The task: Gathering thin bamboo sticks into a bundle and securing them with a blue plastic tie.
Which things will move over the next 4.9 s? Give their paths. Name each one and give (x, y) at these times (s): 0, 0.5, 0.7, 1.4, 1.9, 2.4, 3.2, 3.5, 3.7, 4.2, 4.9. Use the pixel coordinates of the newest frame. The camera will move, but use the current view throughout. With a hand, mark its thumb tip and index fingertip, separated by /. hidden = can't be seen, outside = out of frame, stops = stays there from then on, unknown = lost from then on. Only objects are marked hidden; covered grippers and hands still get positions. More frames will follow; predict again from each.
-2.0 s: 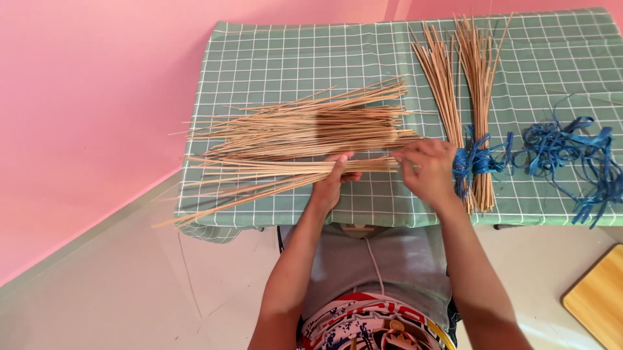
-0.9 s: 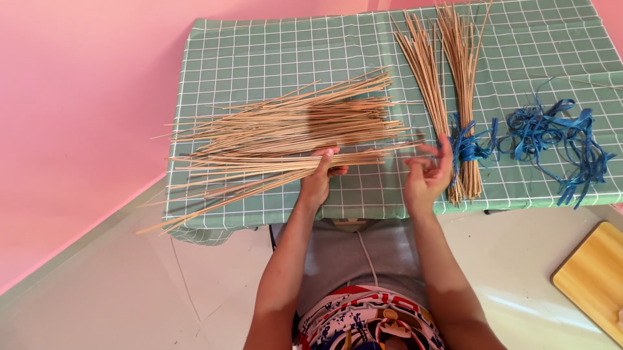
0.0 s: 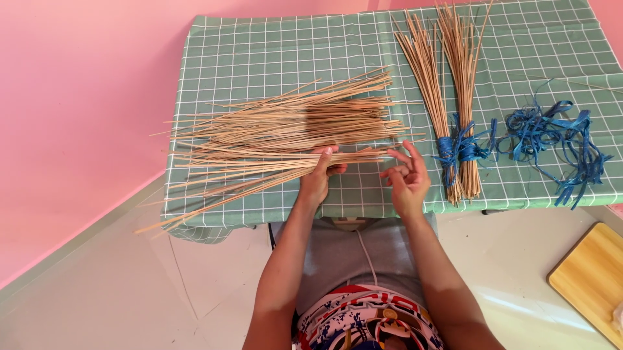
left hand: (328, 149)/(335, 147) (330, 148)/(338, 147) (330, 148)/(338, 147) (329, 149)/(334, 140) (332, 149)/(334, 137) (326, 148)/(334, 144) (326, 147)/(333, 144) (330, 150)/(335, 149) (330, 150)/(336, 150) (319, 146)/(326, 157) (321, 147)/(328, 157)
right hand: (392, 171)/(405, 142) (382, 138)/(378, 128) (382, 132)/(381, 131) (411, 122)/(408, 120) (386, 152)/(384, 147) (409, 157)/(428, 127) (396, 170)/(413, 138) (386, 159)/(403, 140) (377, 158)/(401, 135) (397, 143)/(379, 151) (376, 124)/(378, 125)

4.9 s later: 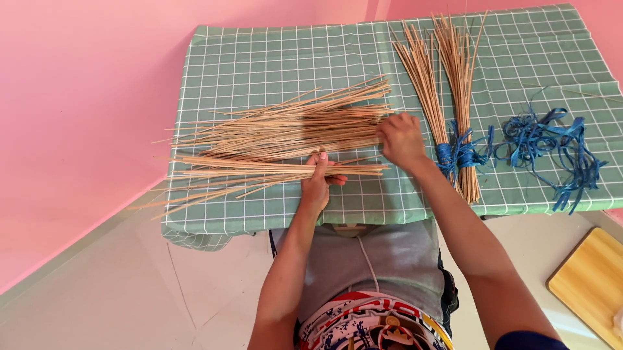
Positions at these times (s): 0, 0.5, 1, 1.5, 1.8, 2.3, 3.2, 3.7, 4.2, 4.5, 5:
left hand: (322, 155)/(329, 165) (327, 155)/(332, 156) (323, 155)/(337, 159) (321, 154)/(335, 159) (321, 153)/(334, 159) (323, 154)/(337, 160) (326, 154)/(335, 145) (324, 154)/(337, 154) stops
right hand: (377, 132)/(379, 133) (376, 155)/(370, 157) (391, 161)/(389, 152) (407, 163)/(416, 139) (393, 169)/(412, 142) (390, 146)/(380, 137) (392, 125)/(389, 125) (387, 152)/(384, 143) (391, 175)/(410, 146) (414, 154)/(416, 134) (395, 142)/(404, 144)

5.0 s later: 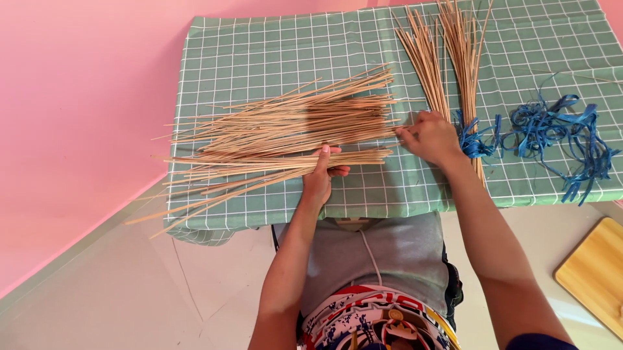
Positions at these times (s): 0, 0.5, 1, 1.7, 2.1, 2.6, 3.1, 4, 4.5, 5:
left hand: (324, 147)/(339, 150) (325, 147)/(339, 150) (325, 147)/(336, 140) (322, 147)/(334, 144) (322, 147)/(334, 145) (322, 147)/(335, 145) (323, 148)/(336, 147) (327, 148)/(336, 138) (323, 146)/(321, 130) (322, 147)/(334, 144)
right hand: (397, 134)/(407, 136) (387, 133)/(385, 128) (409, 116)/(409, 112) (411, 134)/(443, 107) (404, 157)/(437, 129) (400, 159)/(435, 130) (400, 149)/(402, 128) (402, 119)/(400, 115) (390, 148)/(384, 145) (401, 163)/(431, 133)

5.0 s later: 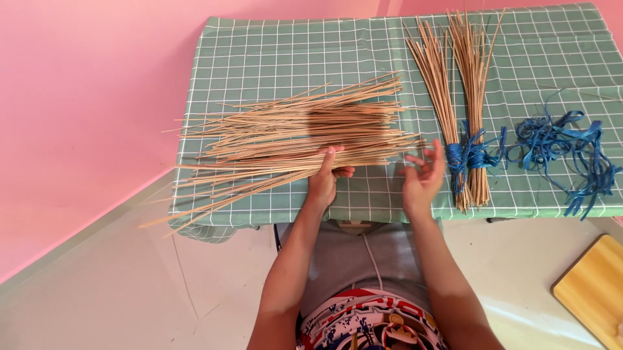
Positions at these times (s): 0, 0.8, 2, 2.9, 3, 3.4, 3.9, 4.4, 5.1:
left hand: (331, 149)/(342, 147) (336, 151)/(344, 148) (338, 151)/(343, 139) (335, 149)/(346, 150) (335, 149)/(345, 150) (335, 149)/(344, 149) (334, 150)/(343, 151) (334, 151)/(346, 159) (336, 151)/(345, 166)
right hand: (408, 169)/(439, 140) (402, 164)/(402, 148) (404, 148)/(401, 145) (405, 172)/(439, 141) (407, 175)/(445, 144) (394, 178)/(418, 141) (359, 167)/(350, 149) (353, 169)/(358, 166) (366, 140)/(357, 136)

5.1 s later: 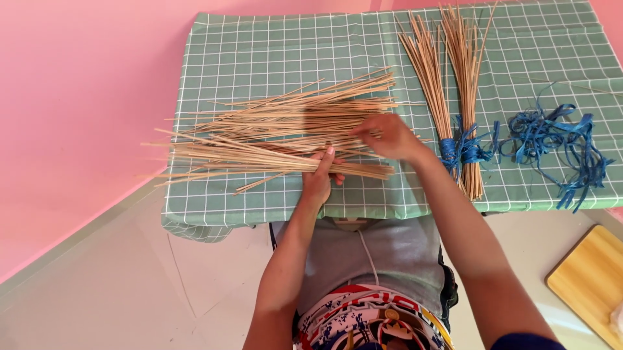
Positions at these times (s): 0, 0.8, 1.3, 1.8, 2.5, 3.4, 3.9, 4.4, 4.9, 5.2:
left hand: (330, 147)/(339, 163) (327, 148)/(341, 150) (331, 150)/(338, 150) (329, 147)/(338, 150) (328, 147)/(337, 150) (331, 148)/(337, 152) (330, 148)/(338, 149) (335, 151)/(339, 146) (334, 151)/(341, 149) (328, 150)/(343, 159)
right hand: (360, 136)/(351, 132) (399, 127)/(392, 123) (384, 157)/(377, 154) (413, 162)/(453, 136) (397, 172)/(423, 141) (404, 148)/(406, 144) (411, 148)/(413, 144) (398, 151)/(398, 144) (360, 177)/(367, 135) (366, 167)/(366, 160)

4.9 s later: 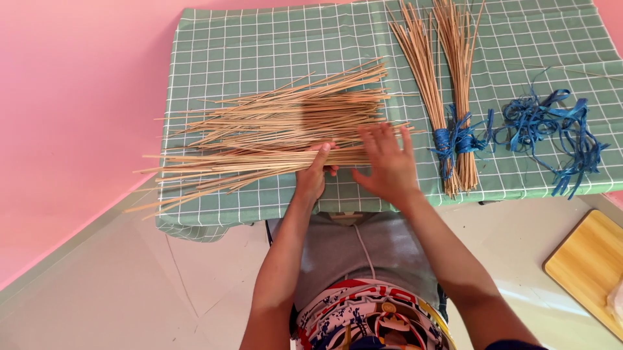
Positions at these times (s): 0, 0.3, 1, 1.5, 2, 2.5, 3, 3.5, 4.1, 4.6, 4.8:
left hand: (327, 146)/(334, 143) (321, 144)/(336, 154) (322, 143)/(337, 155) (320, 142)/(335, 154) (318, 142)/(329, 137) (320, 144)/(330, 139) (318, 143)/(327, 139) (321, 144)/(329, 141) (322, 144)/(328, 134) (317, 142)/(316, 129) (318, 142)/(328, 137)
right hand: (354, 171)/(358, 129) (359, 160)/(360, 154) (365, 134)/(361, 126) (362, 137)/(361, 135) (381, 138)/(373, 139) (412, 157)/(451, 129) (398, 164)/(423, 136) (373, 115)/(372, 109) (368, 109)/(368, 110) (364, 140)/(355, 139) (361, 145)/(354, 140)

